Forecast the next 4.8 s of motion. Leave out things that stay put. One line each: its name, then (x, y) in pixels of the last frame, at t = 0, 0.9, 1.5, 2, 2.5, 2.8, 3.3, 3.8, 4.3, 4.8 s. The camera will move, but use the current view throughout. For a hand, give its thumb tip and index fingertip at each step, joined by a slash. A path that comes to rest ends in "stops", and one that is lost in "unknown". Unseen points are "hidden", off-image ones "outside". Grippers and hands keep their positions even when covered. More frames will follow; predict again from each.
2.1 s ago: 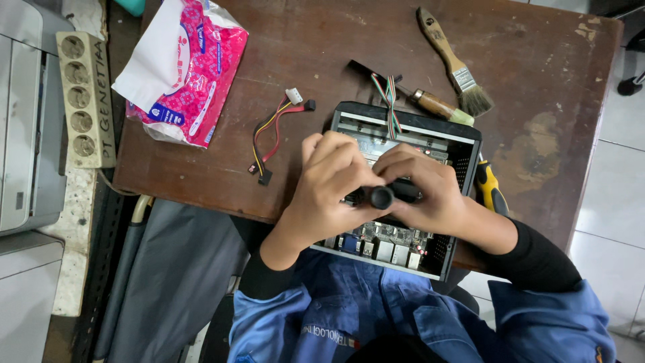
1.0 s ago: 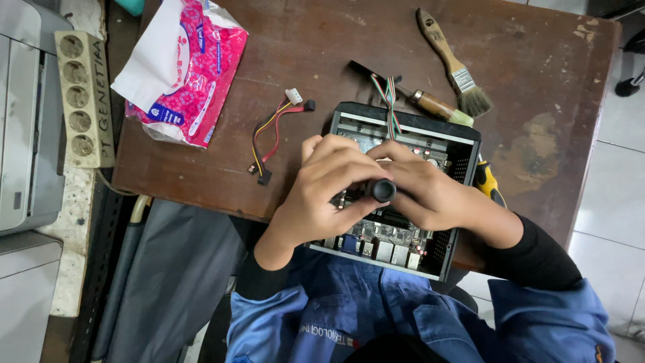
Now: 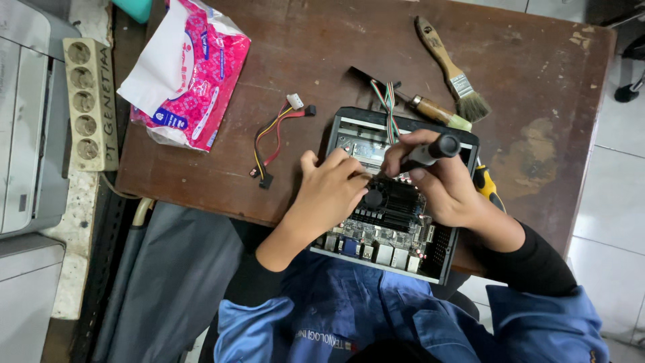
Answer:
black and grey screwdriver: (421, 156) (455, 143) (354, 113) (305, 115) (304, 113) (302, 112) (361, 105) (448, 167) (480, 165) (469, 179)
left hand: (364, 190)/(363, 181) (374, 181)/(365, 180) (282, 168)/(284, 165) (296, 175)/(288, 177) (285, 174)/(284, 168) (284, 173)/(288, 165) (306, 179)/(312, 177) (376, 197)/(377, 190) (366, 195)/(363, 195) (346, 170)/(366, 157)
right hand: (413, 172)/(402, 137) (443, 158)/(443, 120) (343, 132)/(347, 103) (298, 131)/(301, 106) (296, 128)/(295, 100) (297, 127)/(296, 100) (348, 127)/(349, 92) (441, 180)/(448, 150) (472, 181)/(484, 150) (460, 192)/(472, 164)

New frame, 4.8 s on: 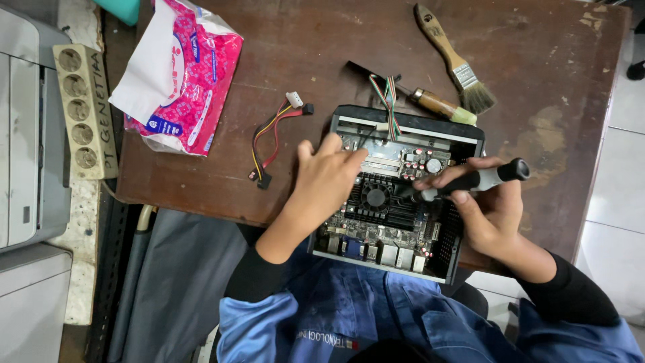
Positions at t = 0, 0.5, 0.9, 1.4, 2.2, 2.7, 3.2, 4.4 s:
black and grey screwdriver: (470, 182) (475, 179) (459, 194) (450, 200) (396, 238) (405, 241) (414, 244) (411, 233)
left hand: (344, 171)/(363, 157) (373, 183)/(383, 188) (377, 206)/(394, 207) (376, 205)/(393, 205) (387, 230)/(395, 217) (401, 242)/(397, 208) (401, 230)/(385, 221) (401, 239)/(413, 216)
right hand: (461, 195)/(473, 166) (469, 193)/(483, 166) (446, 208)/(459, 176) (434, 213)/(442, 183) (420, 223)/(396, 216) (389, 239)/(394, 228) (391, 258)/(396, 219) (412, 246)/(408, 225)

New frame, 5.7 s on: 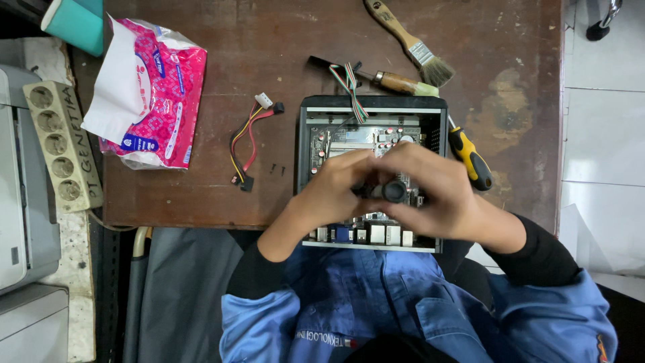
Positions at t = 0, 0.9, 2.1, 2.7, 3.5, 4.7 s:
black and grey screwdriver: (387, 191) (403, 213) hidden (391, 199) (392, 191) (402, 209)
left hand: (395, 203)/(380, 183) (390, 212)/(398, 188) (378, 202)/(371, 193) (379, 203)/(380, 197) (375, 196)/(375, 188) (391, 209)/(393, 192)
right hand: (372, 200)/(373, 161) (412, 220)/(381, 213) (393, 205)/(363, 198) (398, 200)/(373, 186) (404, 197)/(377, 176) (389, 227)/(403, 198)

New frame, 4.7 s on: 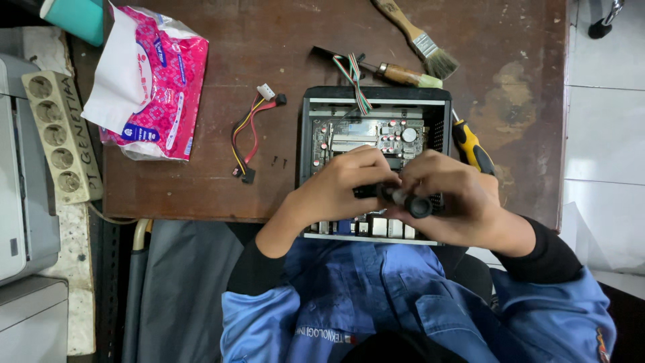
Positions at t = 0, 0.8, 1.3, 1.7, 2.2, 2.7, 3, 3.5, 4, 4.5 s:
black and grey screwdriver: (405, 200) (388, 196) (394, 195) (398, 194) (389, 180) (418, 190) (404, 183) (361, 179) (385, 190) (408, 193)
left hand: (394, 200)/(396, 183) (393, 200)/(373, 183) (379, 195)/(381, 186) (392, 191)/(376, 183) (382, 189)/(377, 181) (383, 206)/(388, 193) (386, 192)/(376, 188) (388, 189)/(364, 177) (373, 196)/(380, 185) (397, 200)/(387, 179)
right hand: (393, 218)/(408, 187) (375, 211)/(401, 185) (409, 175)/(374, 182) (377, 210)/(383, 190) (402, 187)/(365, 170) (418, 214)/(388, 197) (385, 196)/(371, 191) (362, 207)/(375, 168) (391, 198)/(365, 186) (379, 207)/(386, 193)

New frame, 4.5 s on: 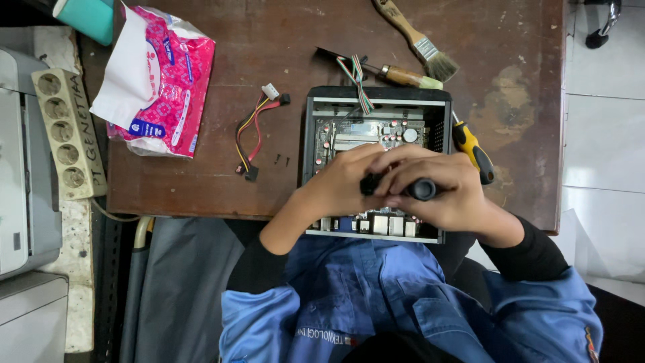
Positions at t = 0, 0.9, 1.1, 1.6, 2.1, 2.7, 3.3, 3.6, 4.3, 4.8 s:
black and grey screwdriver: (410, 189) (393, 207) (396, 184) (396, 181) (416, 147) (396, 151) (358, 178) (355, 184) hidden hidden
left hand: (399, 197)/(389, 176) (390, 202)/(400, 175) (377, 195)/(392, 180) (398, 195)/(370, 175) (325, 185)/(339, 180) (324, 190)/(344, 185) (352, 188)/(337, 186) (362, 189)/(354, 180) (353, 190)/(344, 177) (352, 197)/(345, 195)
right hand: (382, 201)/(389, 187) (391, 205)/(367, 190) (398, 193)/(353, 168) (394, 189)/(386, 172) (434, 152)/(435, 117) (412, 158)/(409, 129) (366, 181)/(346, 173) (355, 195)/(348, 167) (341, 201)/(321, 172) (356, 191)/(352, 203)

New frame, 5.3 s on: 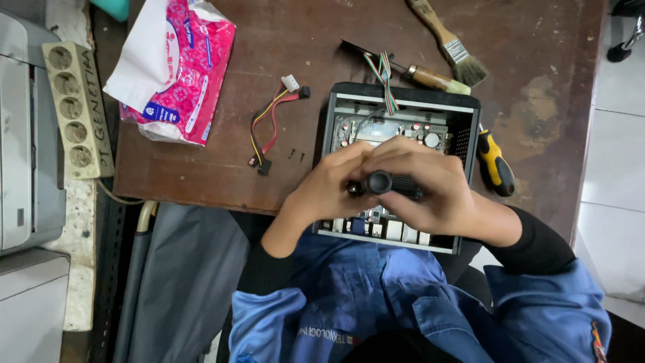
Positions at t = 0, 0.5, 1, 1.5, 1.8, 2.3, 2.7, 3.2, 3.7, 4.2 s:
black and grey screwdriver: (375, 184) (395, 184) (383, 188) (390, 183) (385, 193) (394, 178) (390, 180) (377, 179) (377, 178) (391, 175)
left hand: (384, 197)/(381, 168) (389, 195)/(372, 177) (372, 192)/(368, 180) (377, 198)/(387, 169) (377, 192)/(357, 187) (373, 189)/(366, 185) (387, 190)/(365, 175) (377, 194)/(370, 177) (388, 193)/(381, 173) (389, 185)/(367, 176)
right hand: (363, 191)/(365, 171) (367, 198)/(363, 171) (397, 188)/(364, 186) (384, 196)/(371, 184) (383, 211)/(356, 183) (389, 193)/(371, 181) (369, 197)/(372, 170) (371, 191)/(359, 170) (369, 193)/(369, 170) (373, 196)/(377, 162)

